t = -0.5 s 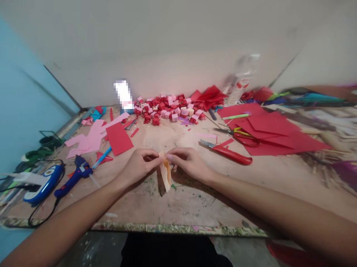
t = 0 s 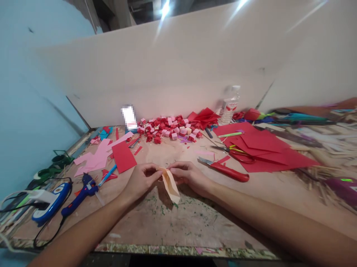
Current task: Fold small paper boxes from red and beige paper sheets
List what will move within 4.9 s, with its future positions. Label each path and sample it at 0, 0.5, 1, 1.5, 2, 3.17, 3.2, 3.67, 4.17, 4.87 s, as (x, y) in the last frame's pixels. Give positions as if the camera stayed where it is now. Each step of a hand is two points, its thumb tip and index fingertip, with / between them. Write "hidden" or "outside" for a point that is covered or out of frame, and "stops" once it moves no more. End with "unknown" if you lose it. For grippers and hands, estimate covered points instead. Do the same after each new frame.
folded beige paper piece: (171, 185) (167, 188) (169, 185) (169, 187) (169, 189) (164, 194) (164, 194) (167, 191) (160, 174) (160, 170)
left hand: (164, 172)/(165, 174) (161, 173)/(161, 176) (164, 175)/(164, 176) (164, 173)/(164, 176) (166, 174)/(164, 175) (161, 177)/(162, 181) (161, 177)/(162, 181) (161, 177)/(163, 180) (162, 169)/(158, 172) (163, 175)/(161, 175)
right hand: (168, 170)/(167, 171) (165, 173)/(165, 174) (166, 171)/(166, 172) (166, 172)/(166, 174) (165, 173)/(165, 176) (162, 178)/(162, 180) (161, 178)/(162, 179) (162, 177)/(164, 178) (162, 182)/(159, 170) (164, 174)/(164, 173)

